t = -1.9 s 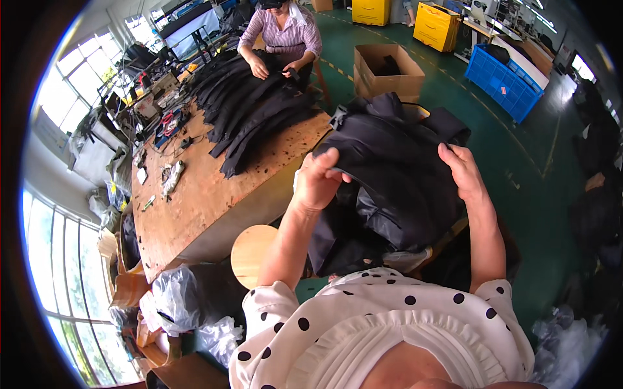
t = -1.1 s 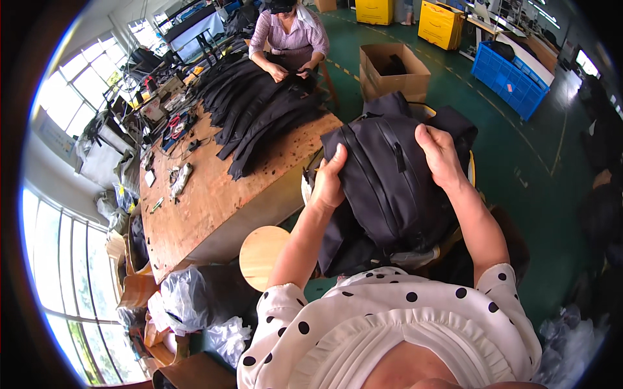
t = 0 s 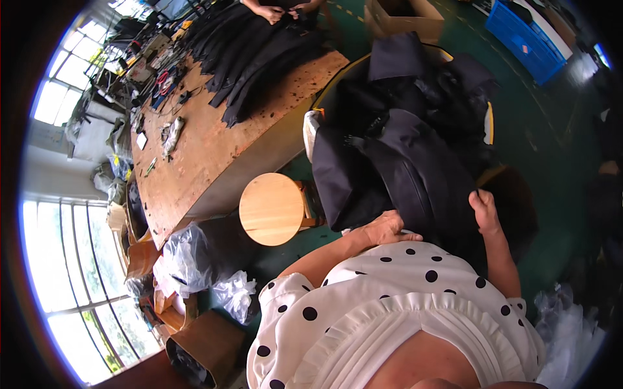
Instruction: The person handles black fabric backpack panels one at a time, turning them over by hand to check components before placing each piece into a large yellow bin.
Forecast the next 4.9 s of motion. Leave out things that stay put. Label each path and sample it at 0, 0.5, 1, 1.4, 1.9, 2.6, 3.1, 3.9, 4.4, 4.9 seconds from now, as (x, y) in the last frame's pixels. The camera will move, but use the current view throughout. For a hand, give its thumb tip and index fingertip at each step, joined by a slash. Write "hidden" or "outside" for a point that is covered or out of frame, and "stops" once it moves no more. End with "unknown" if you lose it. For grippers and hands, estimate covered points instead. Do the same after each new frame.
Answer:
black fabric backpack panel: (421, 180) (410, 96) (408, 88) (409, 97) (412, 100) (408, 104) (416, 71) (406, 77) (421, 63) (461, 83)
left hand: (417, 237)/(421, 220) (374, 66)/(386, 63) (380, 55)/(384, 55) (367, 67)/(379, 68) (367, 60)/(382, 60) (347, 70)/(380, 69) (390, 39)/(391, 37) (377, 8)/(375, 4) (413, 24)/(412, 33) (459, 89)/(459, 63)
right hand: (470, 188)/(477, 203) (473, 111)/(439, 100) (446, 44)/(434, 53) (451, 50)/(440, 58) (453, 33)/(423, 43) (452, 36)/(458, 59) (459, 17)/(471, 11) (426, 101)/(423, 96) (415, 70)/(437, 49) (460, 69)/(469, 72)

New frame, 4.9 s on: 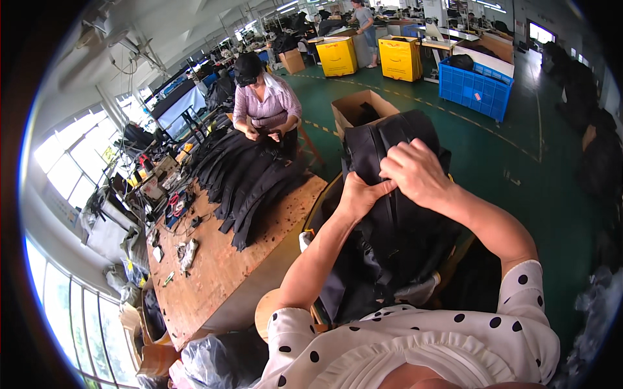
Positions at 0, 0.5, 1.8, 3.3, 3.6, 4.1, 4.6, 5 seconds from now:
black fabric backpack panel: (394, 180) (434, 181) (403, 237) (500, 278) (489, 276) (473, 281) (483, 272) (483, 272)
black fabric backpack panel: hidden hidden hidden (438, 240) (438, 240) (438, 240) (435, 247) (414, 210)
left hand: (396, 184)/(391, 164) (398, 237)/(395, 225) (411, 294)/(391, 293) (414, 303)/(418, 278) (374, 319)/(377, 299) (379, 330)/(388, 304) (405, 290)/(397, 272) (397, 224)/(393, 219)
right hand: (388, 171)/(394, 170) (464, 101)/(469, 103) (409, 207)/(418, 202) (494, 307)/(511, 302) (467, 289)/(480, 286) (453, 295)/(458, 293) (470, 293)/(474, 287) (450, 249)/(459, 227)

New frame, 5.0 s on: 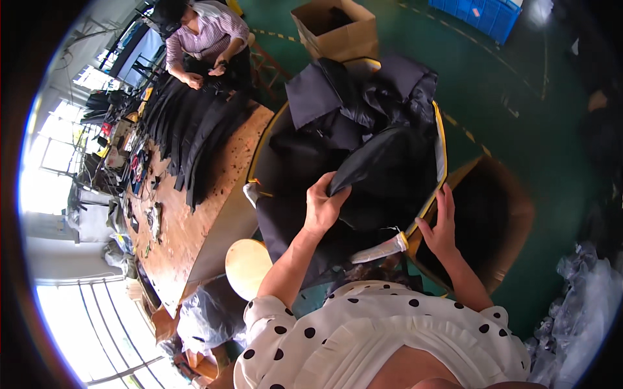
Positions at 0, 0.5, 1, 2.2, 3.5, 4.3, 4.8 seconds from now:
black fabric backpack panel: (375, 163) (299, 128) (367, 181) (370, 142) (347, 151) (326, 185) (305, 160)
left hand: (348, 184)/(345, 175) (148, 179)/(150, 130) (280, 167)/(238, 124) (243, 123)/(266, 110) (240, 167)/(295, 165) (244, 93)/(289, 83) (302, 203)/(230, 192)
right hand: (423, 214)/(438, 190) (408, 156)/(445, 102) (417, 108)/(407, 99) (512, 42)/(461, 35) outside (341, 244)/(331, 206) (297, 114)/(305, 153)

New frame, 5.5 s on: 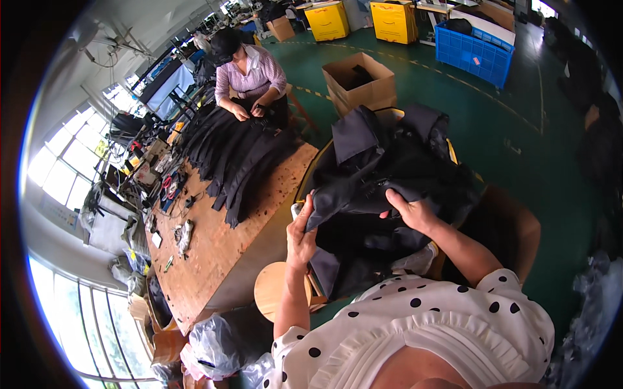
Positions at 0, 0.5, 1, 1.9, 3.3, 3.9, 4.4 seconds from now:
black fabric backpack panel: (375, 194) (369, 212) (356, 198) (382, 169) (366, 166) (348, 156) (375, 243)
left hand: (312, 222)/(308, 194) (306, 230)/(325, 214) (305, 187)/(324, 178) (329, 170)/(335, 156) (299, 75)/(311, 78) (309, 125)/(321, 111) (368, 296)/(374, 281)
right hand: (389, 191)/(383, 192) (436, 151)/(411, 148) (390, 187)/(410, 202) (417, 67)/(422, 88) (388, 124)/(396, 133) (402, 160)/(415, 167) (382, 187)/(386, 205)

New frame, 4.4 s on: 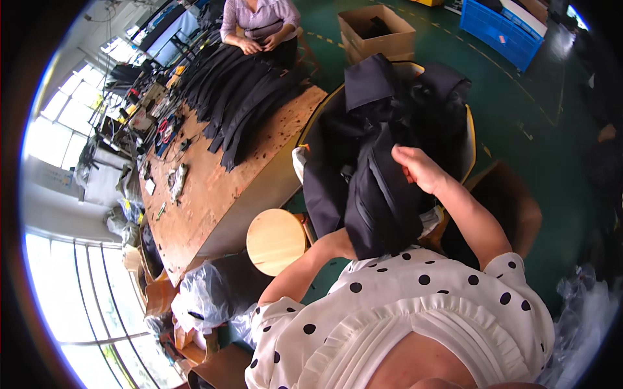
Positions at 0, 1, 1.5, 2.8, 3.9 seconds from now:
black fabric backpack panel: (382, 199) (391, 200) (405, 198) (403, 186) (401, 179)
left hand: (367, 256)/(375, 240) (385, 189)/(389, 180) (406, 192)/(411, 194) (408, 210)/(408, 209) (416, 214)/(415, 199)
right hand: (398, 140)/(400, 160) (432, 217)/(434, 227) (429, 236)/(449, 239) (434, 173)/(430, 164) (424, 138)/(430, 133)

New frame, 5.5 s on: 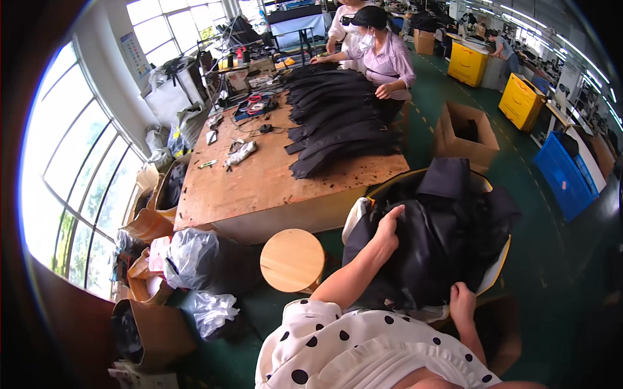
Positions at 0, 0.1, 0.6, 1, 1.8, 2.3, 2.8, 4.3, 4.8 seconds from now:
black fabric backpack panel: (423, 253) (424, 257) (414, 261) (413, 259) (418, 254) (427, 242) (537, 247) hidden hidden
black fabric backpack panel: (360, 248) (360, 248) (360, 248) (360, 248) (360, 248) (360, 248) (360, 248) (363, 272) (413, 237)
left hand: (406, 204)/(412, 207) (398, 224)/(405, 231) (450, 273)/(448, 241) (455, 266)/(438, 262) (458, 253)/(434, 255) (479, 254)/(466, 251) (415, 218)/(421, 211) (353, 301)/(367, 285) (425, 206)/(430, 198)
right hand: (452, 286)/(454, 287) (457, 286)/(456, 288) (466, 261)/(466, 259) (457, 266)/(457, 264) (458, 283)/(458, 283) (435, 280)/(485, 247) (604, 248)/(610, 238) (385, 307)/(388, 284) (461, 225)/(465, 234)

